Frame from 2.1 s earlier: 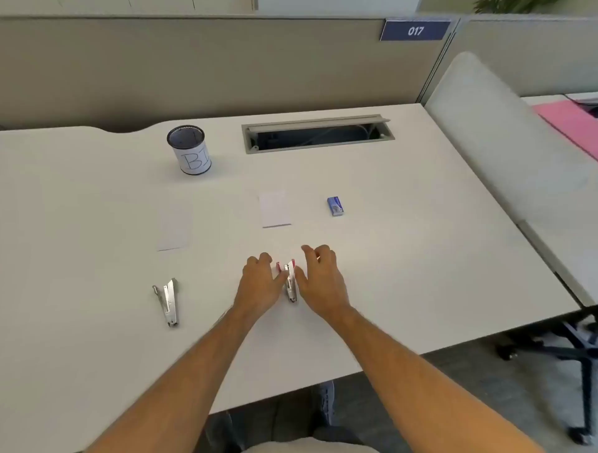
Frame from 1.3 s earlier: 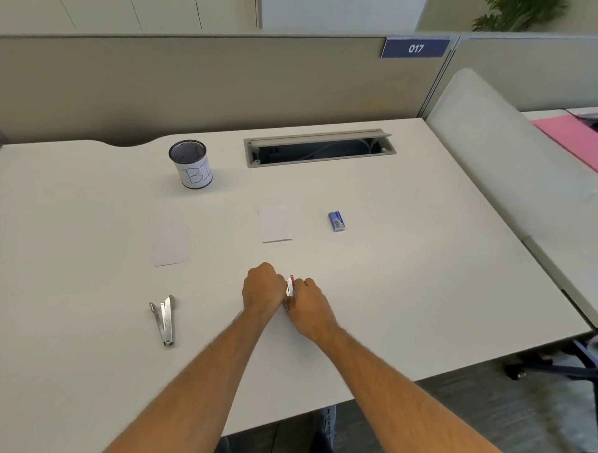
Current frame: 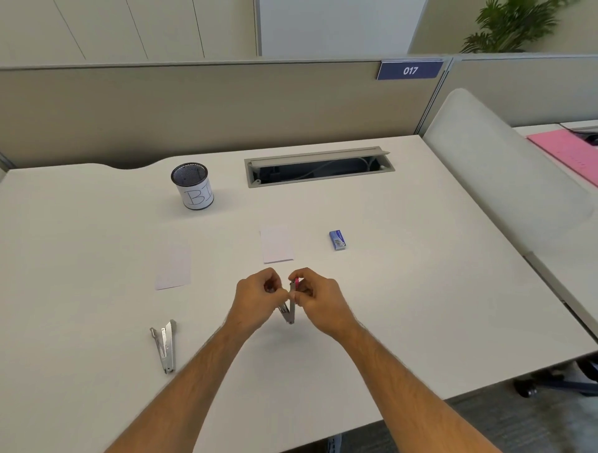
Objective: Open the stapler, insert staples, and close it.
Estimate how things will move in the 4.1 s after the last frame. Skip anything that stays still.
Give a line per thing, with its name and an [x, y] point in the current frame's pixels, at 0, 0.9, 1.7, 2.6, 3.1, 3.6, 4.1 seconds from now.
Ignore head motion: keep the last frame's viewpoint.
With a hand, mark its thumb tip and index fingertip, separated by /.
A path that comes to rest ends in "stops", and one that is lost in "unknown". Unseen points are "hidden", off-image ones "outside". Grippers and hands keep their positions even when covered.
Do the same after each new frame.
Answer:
metal stapler with pink tips: [289, 306] [274, 294] [279, 304] [279, 303] [277, 302] stops
left hand: [284, 294]/[281, 293] [277, 268]/[285, 272] [287, 284]/[290, 283] [279, 280]/[295, 292] [277, 279]/[292, 290] [276, 278]/[292, 288] [276, 274]/[292, 284]
right hand: [292, 291]/[290, 281] [280, 313]/[274, 316] [302, 262]/[295, 265] [288, 272]/[287, 262] [290, 271]/[286, 270] [291, 280]/[287, 280] [291, 269]/[285, 265]

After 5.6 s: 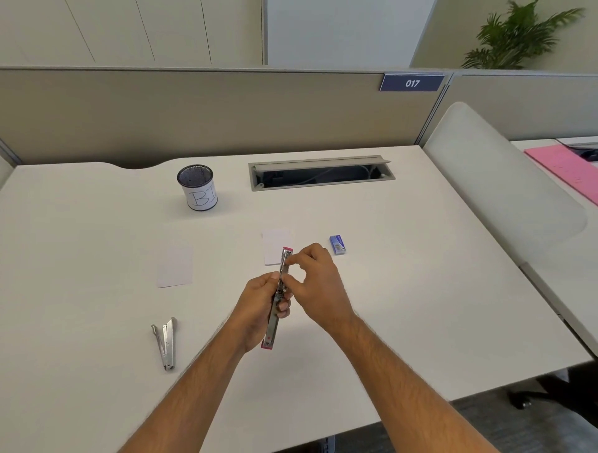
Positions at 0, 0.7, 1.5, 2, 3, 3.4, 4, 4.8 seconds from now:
metal stapler with pink tips: [278, 298] [279, 298] [280, 297] [278, 294] [284, 310] [283, 317] [287, 323] [291, 320]
left hand: [278, 275]/[291, 287] [280, 274]/[294, 287] [279, 273]/[296, 283] [277, 271]/[294, 281] [283, 284]/[296, 291] [281, 290]/[290, 300] [285, 295]/[283, 302] [263, 274]/[268, 277]
right hand: [286, 272]/[285, 261] [290, 271]/[287, 270] [292, 268]/[291, 263] [287, 274]/[283, 272] [304, 265]/[300, 262] [299, 259]/[297, 256] [307, 274]/[305, 272] [289, 266]/[289, 261]

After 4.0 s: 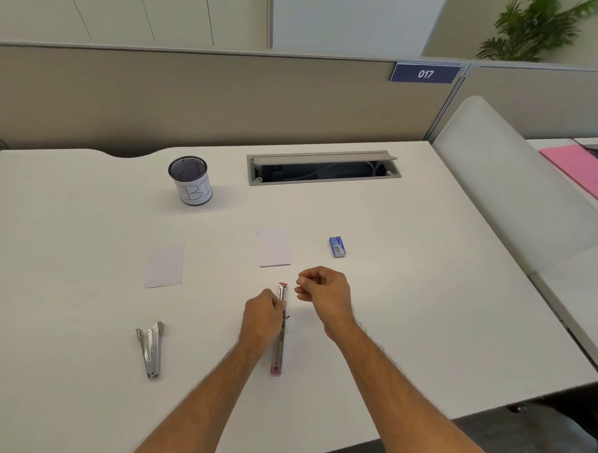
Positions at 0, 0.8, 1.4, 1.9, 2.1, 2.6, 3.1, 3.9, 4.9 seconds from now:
left hand: [280, 300]/[277, 308] [257, 278]/[261, 281] [190, 206]/[196, 211] [171, 186]/[176, 189] [167, 187]/[174, 190] [190, 209]/[196, 212] [255, 253]/[259, 254] [274, 311]/[278, 308] [270, 311]/[275, 313]
right hand: [303, 281]/[301, 278] [285, 271]/[285, 266] [233, 198]/[224, 194] [203, 183]/[193, 166] [200, 184]/[192, 170] [247, 201]/[241, 192] [285, 250]/[280, 244] [296, 309]/[287, 309] [341, 258]/[336, 255]

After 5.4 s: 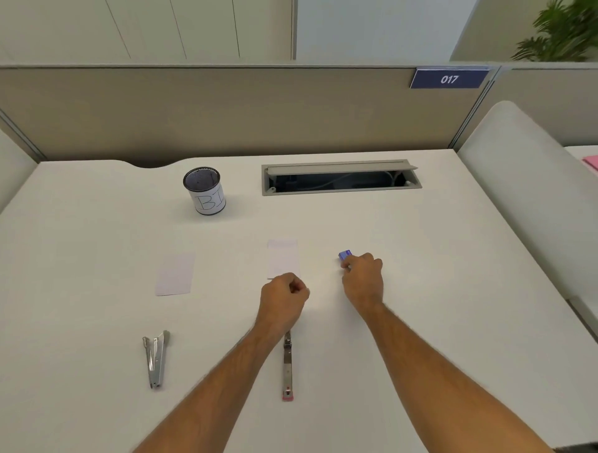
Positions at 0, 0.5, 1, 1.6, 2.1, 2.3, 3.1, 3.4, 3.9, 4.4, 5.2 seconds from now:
small blue staple box: [346, 257] [323, 282] [306, 281] [296, 271] [296, 272] [295, 272] [296, 277] [302, 277] [305, 274] [309, 274] [315, 276]
left hand: [302, 291]/[304, 295] [320, 281]/[313, 277] [303, 285]/[296, 282] [287, 268]/[284, 264] [284, 267]/[282, 264] [289, 270]/[285, 266] [292, 272]/[285, 270] [293, 270]/[287, 267] [295, 266]/[289, 258] [301, 265]/[297, 256] [314, 277]/[317, 270]
right hand: [353, 269]/[345, 265] [321, 290]/[331, 284] [309, 297]/[320, 281] [310, 295]/[316, 283] [312, 290]/[312, 280] [315, 284]/[310, 280] [314, 288]/[314, 289] [331, 275]/[329, 278] [342, 283]/[342, 290] [329, 289]/[324, 289] [325, 286]/[325, 286]

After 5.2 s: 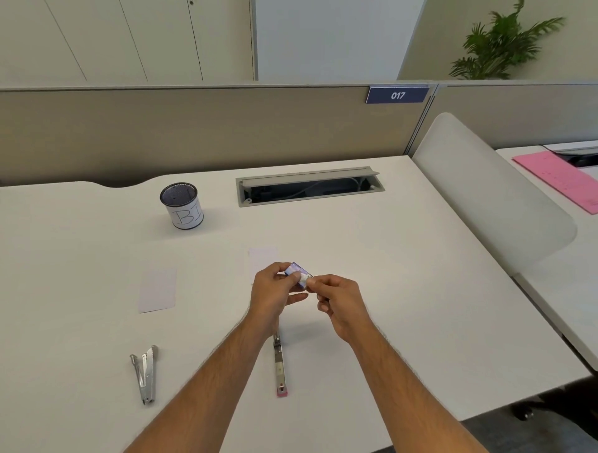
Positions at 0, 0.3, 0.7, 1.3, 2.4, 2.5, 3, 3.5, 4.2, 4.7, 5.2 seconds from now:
small blue staple box: [298, 275] [303, 271] [328, 261] stops
strip of staples: hidden hidden hidden hidden [246, 294] [249, 296] [274, 306] [275, 323] [277, 325] [278, 321] hidden
left hand: [297, 276]/[299, 269] [301, 273]/[302, 264] [301, 267]/[304, 266] [308, 257]/[312, 256] [259, 301]/[259, 297] [262, 301]/[261, 297] [267, 307]/[260, 295] [261, 326]/[261, 319] [262, 334]/[264, 326] [260, 335]/[264, 326] [282, 355]/[270, 341]
right hand: [308, 283]/[308, 284] [305, 282]/[308, 274] [328, 269]/[333, 273] [334, 263]/[344, 259] [262, 297]/[255, 285] [264, 304]/[257, 289] [277, 307]/[271, 304] [276, 327]/[275, 321] [280, 324]/[281, 325] [289, 323]/[281, 320] [285, 327]/[279, 328]

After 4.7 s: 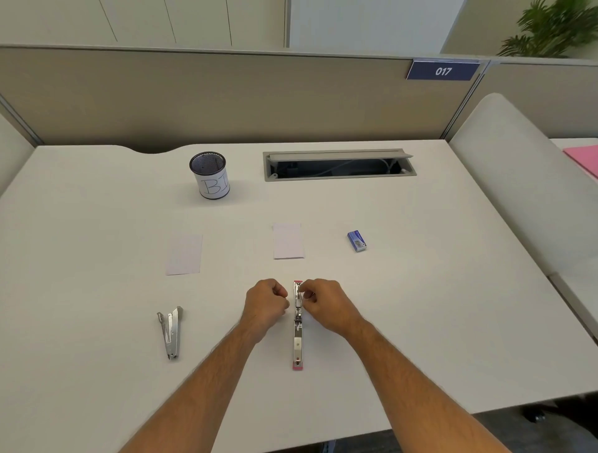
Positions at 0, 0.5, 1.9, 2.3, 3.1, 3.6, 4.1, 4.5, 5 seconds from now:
metal stapler with pink tips: [298, 324] [298, 324] [298, 324] [298, 324] [298, 324] [297, 319] [298, 315] [300, 301] [307, 275]
left hand: [281, 307]/[285, 299] [300, 328]/[290, 314] [299, 313]/[288, 313] [302, 317]/[292, 315] [296, 315]/[290, 314] [302, 317]/[292, 315] [300, 315]/[292, 313] [301, 307]/[294, 300] [290, 295]/[303, 287]
right hand: [309, 298]/[302, 295] [305, 302]/[299, 303] [299, 310]/[295, 306] [303, 291]/[295, 292] [301, 291]/[301, 298] [289, 288]/[301, 284] [294, 285]/[303, 287] [305, 273]/[307, 273] [312, 253]/[315, 253]

